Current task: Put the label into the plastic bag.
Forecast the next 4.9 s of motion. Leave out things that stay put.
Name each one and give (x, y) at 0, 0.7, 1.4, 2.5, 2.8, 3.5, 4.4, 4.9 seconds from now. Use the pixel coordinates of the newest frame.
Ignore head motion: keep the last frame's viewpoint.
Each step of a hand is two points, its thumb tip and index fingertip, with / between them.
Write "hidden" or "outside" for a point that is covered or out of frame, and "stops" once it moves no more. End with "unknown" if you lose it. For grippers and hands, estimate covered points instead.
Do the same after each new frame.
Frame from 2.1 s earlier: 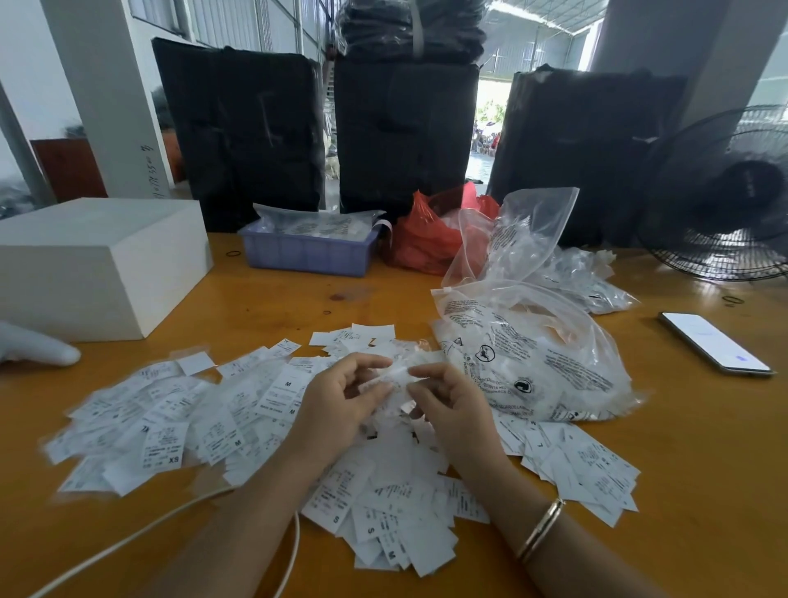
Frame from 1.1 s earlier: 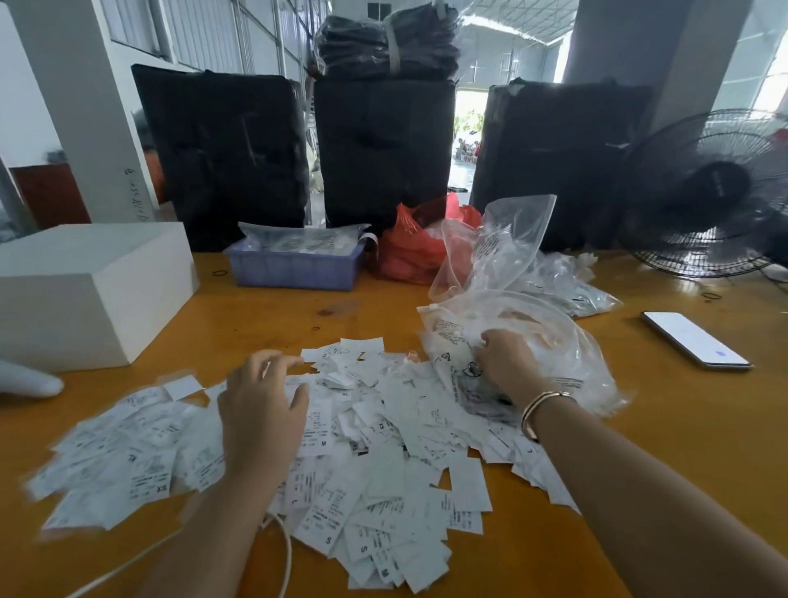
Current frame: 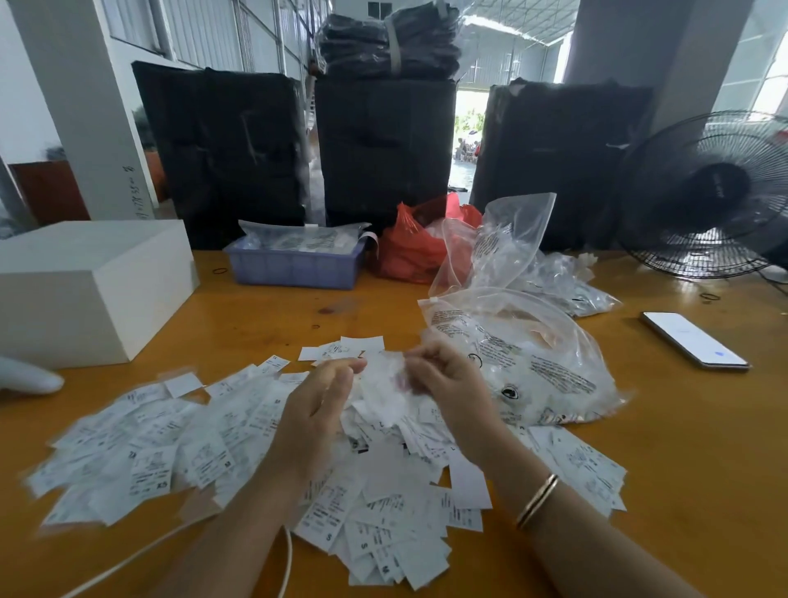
left hand: (352, 370)/(374, 361) (337, 370)/(344, 364) (339, 371)/(342, 367) (367, 388)/(363, 364) (374, 397)/(370, 369) (376, 406)/(379, 377) (362, 389)/(374, 372) (369, 393)/(385, 379)
right hand: (410, 363)/(403, 362) (378, 409)/(369, 386) (372, 408)/(370, 392) (409, 382)/(416, 351) (414, 375)/(415, 352) (422, 371)/(415, 361) (405, 384)/(418, 347) (409, 377)/(407, 363)

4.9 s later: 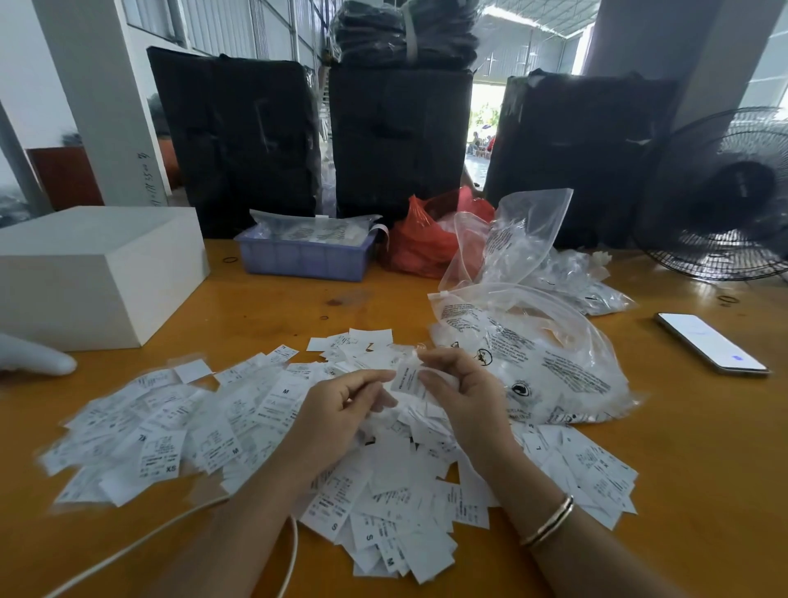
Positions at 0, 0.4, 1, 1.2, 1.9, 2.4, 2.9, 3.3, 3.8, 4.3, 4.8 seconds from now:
white printed label: (410, 377) (417, 376) (415, 376) (406, 390) (410, 380) (406, 399) (420, 379) (418, 379) (430, 375) (417, 383) (441, 370)
left hand: (378, 385)/(394, 372) (381, 385)/(399, 374) (381, 385)/(400, 377) (381, 384)/(398, 375) (381, 386)/(399, 378) (390, 388)/(400, 374) (384, 386)/(384, 359) (385, 389)/(390, 363) (386, 388)/(393, 360) (391, 389)/(390, 361) (381, 375)/(383, 374)
right hand: (418, 371)/(416, 356) (427, 368)/(426, 352) (423, 371)/(422, 354) (413, 381)/(409, 364) (420, 374)/(416, 361) (412, 387)/(404, 372) (405, 379)/(399, 392) (402, 378)/(403, 395) (413, 370)/(405, 381) (395, 389)/(392, 399) (417, 364)/(408, 381)

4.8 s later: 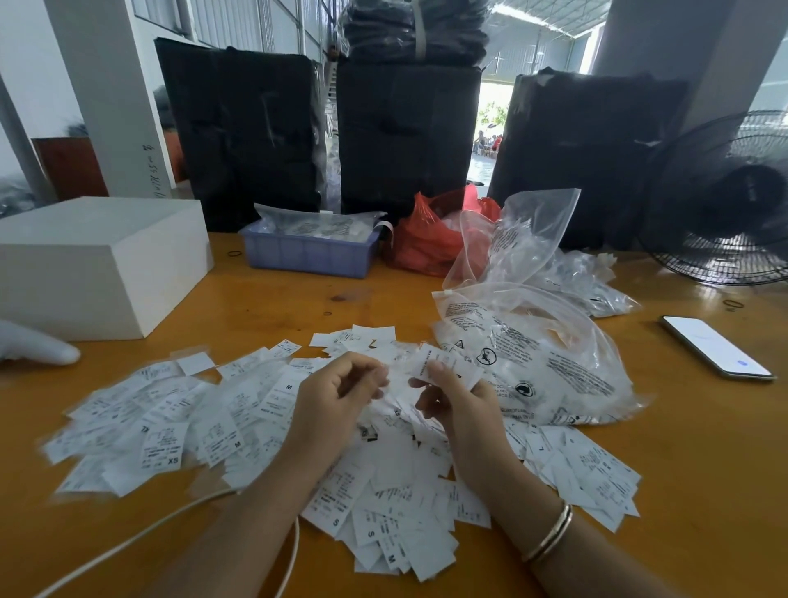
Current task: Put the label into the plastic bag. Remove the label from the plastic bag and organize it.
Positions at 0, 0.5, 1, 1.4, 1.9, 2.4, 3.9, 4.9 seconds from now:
white printed label: (446, 369) (445, 368) (421, 392) (428, 390) (419, 394) (417, 396) (385, 385) hidden
left hand: (385, 371)/(387, 371) (388, 375)/(390, 372) (390, 373)/(388, 371) (396, 386)/(394, 377) (389, 373)/(387, 375) (392, 390)/(398, 372) (402, 384)/(394, 361) (326, 371)/(331, 354)
right hand: (422, 362)/(412, 378) (422, 362)/(414, 380) (401, 390)/(408, 406) (404, 384)/(407, 405) (395, 394)/(401, 409) (390, 397)/(399, 417) (403, 376)/(380, 378) (489, 342)/(497, 349)

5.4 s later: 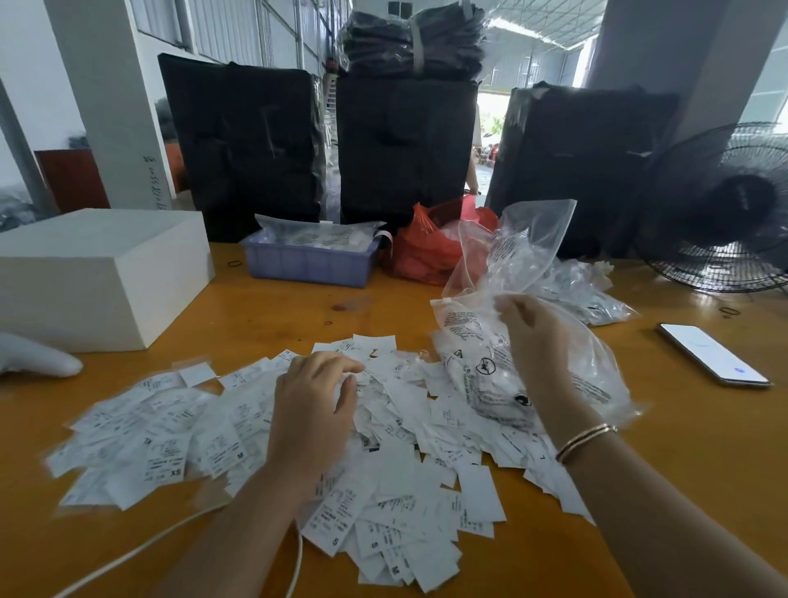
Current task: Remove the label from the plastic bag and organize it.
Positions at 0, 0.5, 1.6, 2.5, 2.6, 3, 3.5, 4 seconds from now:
white printed label: hidden hidden (419, 370) (422, 373) (421, 374) (418, 384) (401, 381) (383, 380)
left hand: (350, 376)/(358, 369) (399, 410)/(396, 356) (373, 379)/(376, 375) (389, 391)/(392, 367) (387, 391)/(392, 369) (389, 394)/(391, 371) (386, 385)/(388, 368) (384, 380)/(381, 362)
right hand: (500, 295)/(494, 308) (392, 393)/(386, 377) (422, 378)/(424, 346) (414, 374)/(412, 363) (413, 375)/(410, 364) (410, 383)/(405, 378) (413, 379)/(415, 360) (412, 386)/(390, 382)

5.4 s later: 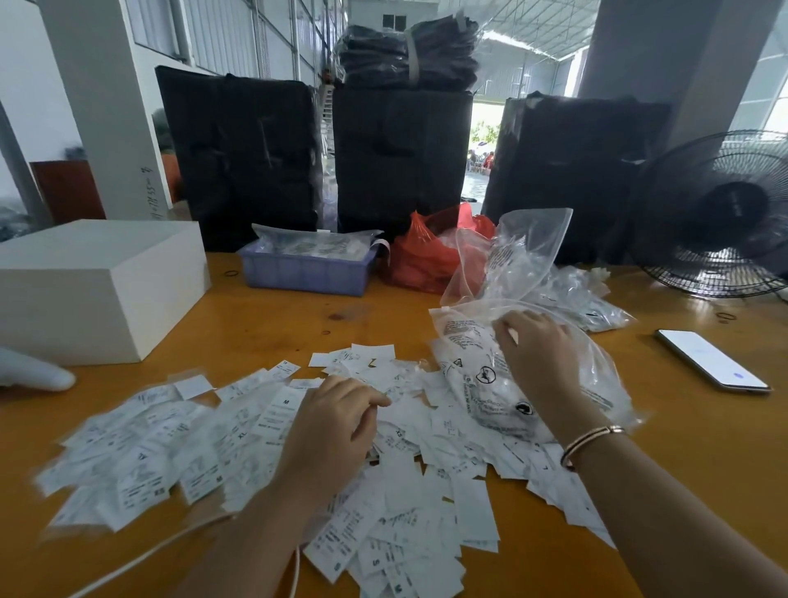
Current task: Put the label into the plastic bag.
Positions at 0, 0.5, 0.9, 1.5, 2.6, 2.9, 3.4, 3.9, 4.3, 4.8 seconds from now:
white printed label: hidden hidden hidden (414, 382) (429, 374) (416, 382) (430, 373) (414, 381) (413, 384) (422, 378)
left hand: (373, 409)/(390, 402) (407, 385)/(411, 362) (384, 398)/(385, 403) (379, 406)/(386, 392) (385, 394)/(397, 394) (385, 391)/(396, 396) (383, 392)/(389, 393) (386, 395)/(388, 393) (387, 396)/(387, 393) (384, 397)/(382, 390)
right hand: (501, 320)/(501, 332) (402, 383)/(400, 398) (402, 414)/(395, 398) (413, 390)/(417, 395) (415, 378)/(412, 378) (404, 385)/(405, 393) (422, 377)/(417, 385) (408, 388)/(404, 395) (407, 388)/(403, 398) (415, 381)/(412, 392)

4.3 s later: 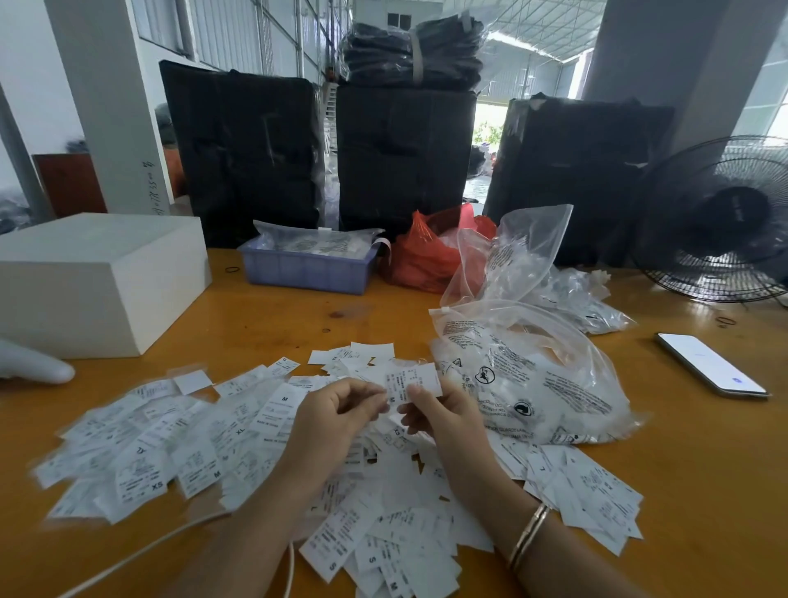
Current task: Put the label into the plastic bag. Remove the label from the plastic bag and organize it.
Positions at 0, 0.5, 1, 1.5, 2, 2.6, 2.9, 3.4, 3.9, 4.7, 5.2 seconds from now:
white printed label: (412, 382) (421, 376) (414, 381) (396, 397) (379, 410) (400, 392) (411, 395) (407, 394) (416, 397) hidden hidden
left hand: (386, 394)/(386, 392) (383, 395)/(381, 388) (385, 395)/(383, 386) (395, 398)/(392, 390) (373, 420)/(376, 404) (403, 374)/(408, 363) (414, 390)/(418, 377) (406, 397)/(410, 383) (420, 379)/(422, 370) (320, 404)/(331, 383) (330, 370)/(339, 354)
right hand: (406, 386)/(402, 396) (414, 380)/(411, 390) (410, 385)/(405, 395) (397, 399)/(391, 401) (379, 415)/(376, 414) (408, 382)/(408, 384) (416, 383)/(414, 382) (411, 382)/(406, 387) (423, 379)/(421, 374) (498, 361)/(511, 361) (524, 345)/(522, 362)

